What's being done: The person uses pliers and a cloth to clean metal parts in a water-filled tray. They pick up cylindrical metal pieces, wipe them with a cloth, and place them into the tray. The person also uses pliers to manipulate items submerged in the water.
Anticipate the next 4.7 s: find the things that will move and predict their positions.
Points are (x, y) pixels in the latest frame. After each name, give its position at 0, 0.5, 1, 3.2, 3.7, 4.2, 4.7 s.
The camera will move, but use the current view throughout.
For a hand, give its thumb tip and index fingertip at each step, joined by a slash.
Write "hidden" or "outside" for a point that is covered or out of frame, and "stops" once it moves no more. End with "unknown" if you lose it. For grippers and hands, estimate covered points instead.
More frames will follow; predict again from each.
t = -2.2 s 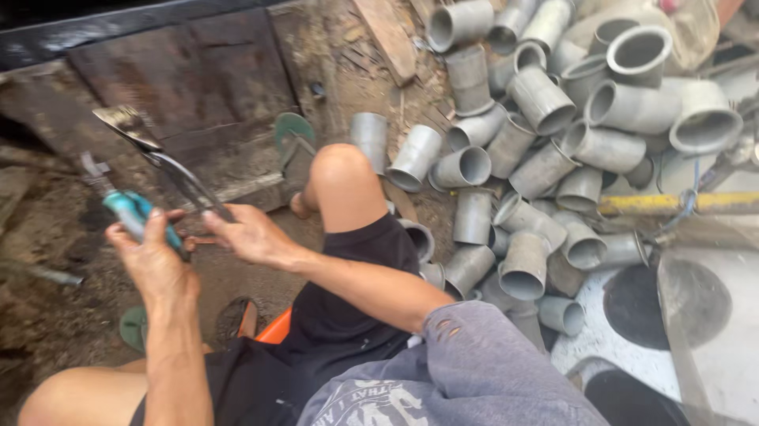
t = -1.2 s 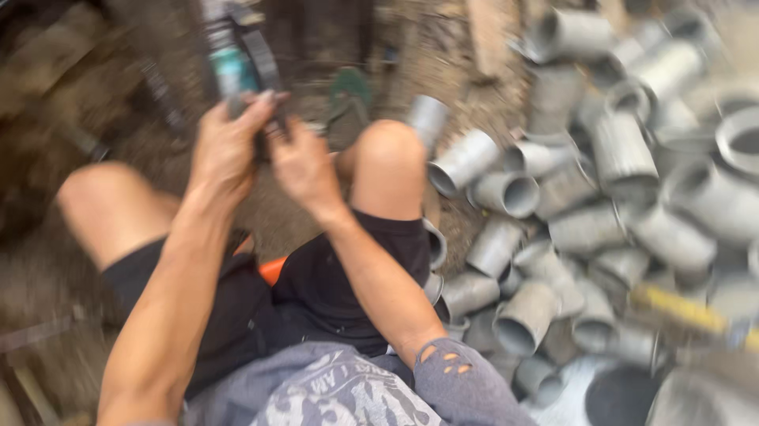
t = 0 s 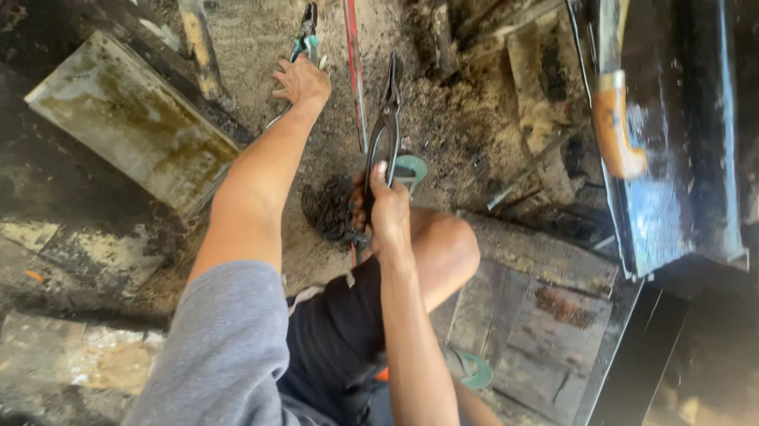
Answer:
teal-handled pliers: (306, 40) (308, 14) (318, 19) hidden (424, 93) (445, 104) (401, 76)
long black metal tongs: (388, 118) (377, 89) (380, 90) (401, 92) (457, 96) (475, 121) (436, 120)
machete with wooden handle: (610, 59) (610, 59) (610, 59) (610, 59) (610, 59) outside (581, 109)
left hand: (320, 71)/(308, 60) (318, 31)/(313, 22) (325, 28)/(322, 28) unknown
right hand: (380, 163)/(359, 188) (369, 130)/(349, 157) (372, 131)/(352, 156) (391, 139)/(370, 163) (456, 175)/(497, 142) (597, 94)/(633, 80) (579, 251)/(596, 258)

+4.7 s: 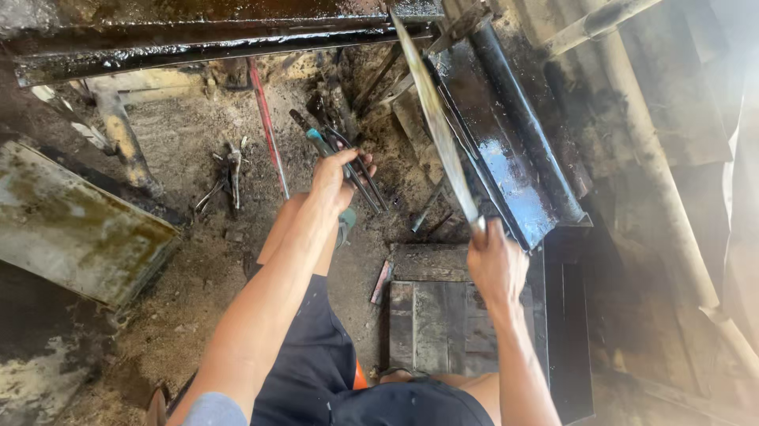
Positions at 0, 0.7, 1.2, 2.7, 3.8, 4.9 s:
teal-handled pliers: (317, 138) (332, 148) (323, 149) (334, 162) (331, 162) (297, 157)
long black metal tongs: (351, 166) (366, 178) (361, 178) (365, 191) hidden (323, 163)
machete with wooden handle: (441, 136) (405, 150) (385, 116) (422, 121) (340, 148) (339, 136)
left hand: (354, 152)/(355, 150) (365, 160)/(367, 161) (358, 159)/(361, 158) (364, 167)/(362, 169) (362, 150)/(367, 149) (314, 139)/(314, 139)
right hand: (475, 232)/(487, 233) (448, 254)/(462, 239) (417, 185)/(425, 179) (452, 198)/(459, 190) (419, 248)/(427, 219) (397, 227)/(403, 217)

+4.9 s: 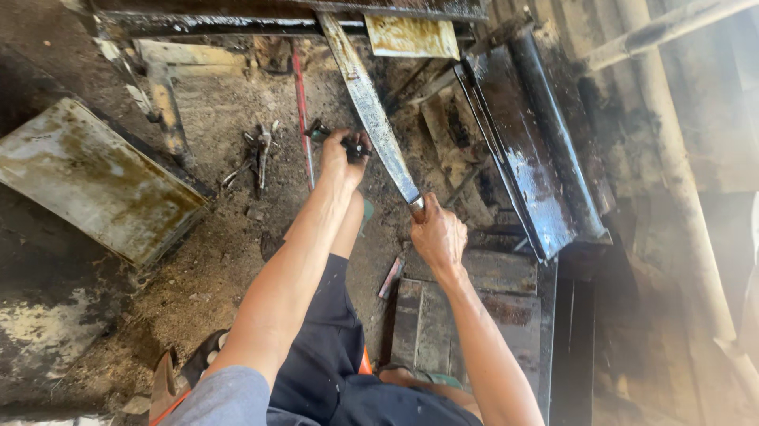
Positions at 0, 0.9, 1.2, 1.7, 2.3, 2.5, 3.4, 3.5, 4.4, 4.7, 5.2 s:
teal-handled pliers: (330, 137) (315, 126) (308, 126) (317, 128) (341, 139) (343, 140) (366, 136) (382, 142) (335, 159) (327, 140) (321, 130)
long black metal tongs: (353, 146) (342, 139) (335, 140) (341, 144) (358, 159) (362, 161) (388, 172) (396, 172) (380, 184) (380, 184) (377, 200)
machete with wooden handle: (375, 118) (356, 67) (366, 94) (412, 169) (517, 187) (513, 129) (478, 89) stops
stained rectangular metal sheet: hidden hidden (302, 31) (313, 48) (312, 47) (312, 47) (312, 47) (312, 47) (312, 47) (312, 47) (316, 53)
left hand: (348, 121)/(348, 122) (342, 116)/(344, 119) (338, 124)/(338, 125) (345, 130)/(345, 133) (363, 144)/(362, 147) (366, 147)/(366, 150) (390, 160)/(389, 161) (395, 170)/(399, 168) (349, 195)/(347, 189) (342, 175)/(339, 169) (343, 168)/(338, 161)
right hand: (418, 215)/(425, 206) (381, 128)/(387, 113) (401, 162)/(402, 152) (462, 261)/(468, 252) (497, 269)/(507, 273) (506, 206)/(514, 208) (412, 164)/(420, 165) (408, 163)/(401, 173) (362, 208)/(369, 199) (365, 214)/(371, 204) (365, 218)/(372, 210)

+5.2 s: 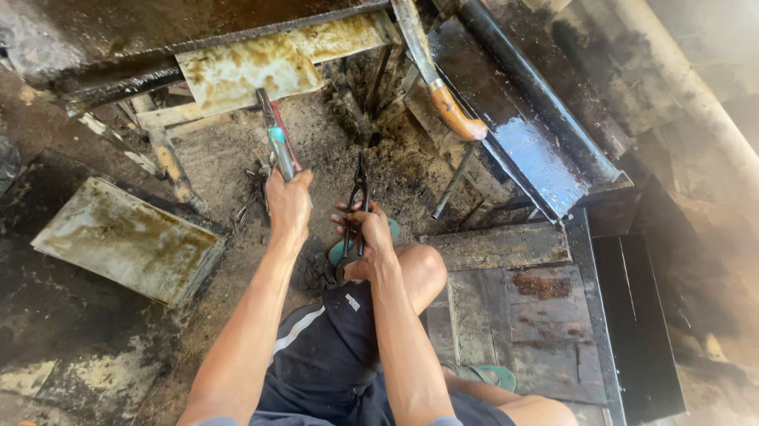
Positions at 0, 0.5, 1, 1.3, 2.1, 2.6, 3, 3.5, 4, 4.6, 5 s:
teal-handled pliers: (277, 140) (344, 87) (377, 80) (375, 112) (366, 72) (295, 208) (299, 258) (265, 307) (167, 311) (181, 284) (205, 287)
long black metal tongs: (359, 195) (358, 215) hidden hidden (359, 203) (405, 168) (384, 239) (391, 226) (384, 218) (366, 219) (299, 210)
stained rectangular metal sheet: (249, 71) (325, 38) (353, 36) (356, 44) (351, 36) (309, 109) (312, 153) (271, 215) (156, 277) (98, 244) (107, 242)
left hand: (309, 170)/(302, 165) (372, 119)/(368, 119) (403, 108)/(399, 110) (398, 137)/(392, 139) (394, 100)/(384, 102) (326, 241)/(318, 233) (337, 298)/(324, 291) (331, 341)/(309, 334) (223, 307)/(215, 307) (219, 277)/(214, 280) (233, 283)/(236, 287)
right hand: (352, 216)/(357, 206) (345, 209)/(350, 194) (352, 198)/(349, 195) (351, 197)/(345, 198) (353, 214)/(354, 205) (394, 175)/(393, 178) (371, 210)/(365, 210) (382, 212)/(380, 214) (376, 217)/(374, 218) (364, 229)/(361, 225) (313, 233)/(306, 226)

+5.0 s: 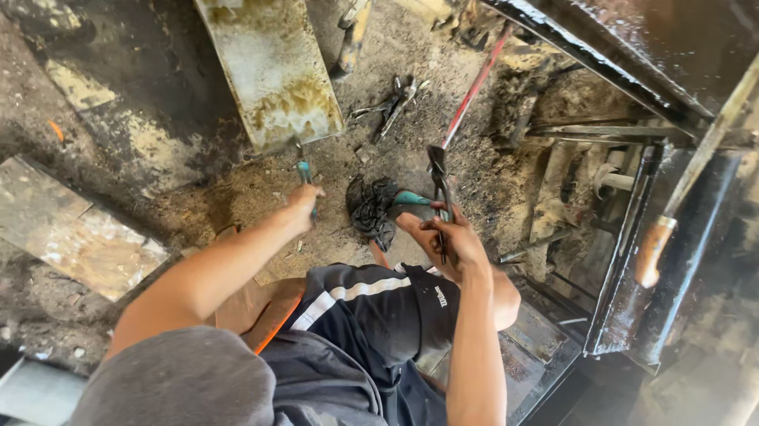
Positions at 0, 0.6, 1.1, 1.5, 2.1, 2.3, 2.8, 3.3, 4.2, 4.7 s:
teal-handled pliers: (305, 170) (228, 146) (244, 145) (248, 147) (269, 185) (314, 164) (398, 323) (450, 419) (422, 390) hidden
long black metal tongs: (441, 192) (367, 130) (360, 132) (337, 170) (377, 183) (413, 208) (433, 332) (442, 388) (428, 356) (436, 351)
stained rectangular metal sheet: (270, 65) (277, 80) (277, 80) (277, 80) (277, 80) hidden hidden hidden hidden hidden
gray flanged metal cylinder: hidden hidden hidden hidden hidden hidden (345, 423) (345, 423) outside outside
left hand: (331, 190)/(326, 192) (246, 170)/(243, 169) (254, 170)/(255, 168) (258, 177)/(261, 174) (272, 204)/(271, 193) (322, 174)/(323, 164) (484, 344)/(487, 338) (431, 375)/(433, 372) (410, 357)/(422, 354) outside
right hand: (436, 221)/(434, 208) (350, 158)/(353, 140) (351, 162)/(350, 148) (332, 185)/(330, 178) (347, 211)/(346, 206) (366, 250)/(372, 233) (483, 361)/(502, 367) outside outside outside

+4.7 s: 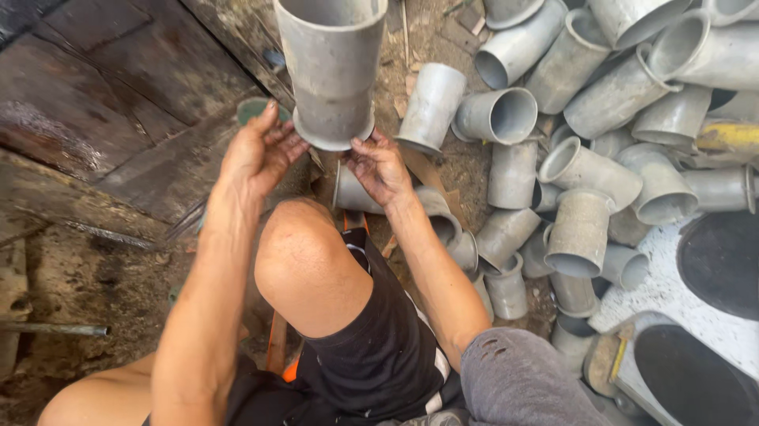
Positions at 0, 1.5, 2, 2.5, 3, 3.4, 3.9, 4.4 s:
gray flanged metal cylinder: (332, 69) outside (103, 35) outside outside outside outside (71, 291)
gray flanged metal cylinder: (431, 108) (330, 82) (323, 104) (291, 87) (280, 111) (278, 115) (289, 79) (255, 102)
left hand: (275, 96)/(286, 108) (140, 99)/(122, 79) (183, 209)/(82, 122) outside outside outside outside (144, 409)/(64, 422)
right hand: (350, 136)/(348, 116) (380, 157)/(370, 132) (366, 176)/(363, 133) (360, 163)/(354, 114) (345, 155)/(341, 111) (336, 167)/(330, 121) (370, 169)/(367, 108) (404, 217)/(406, 164)

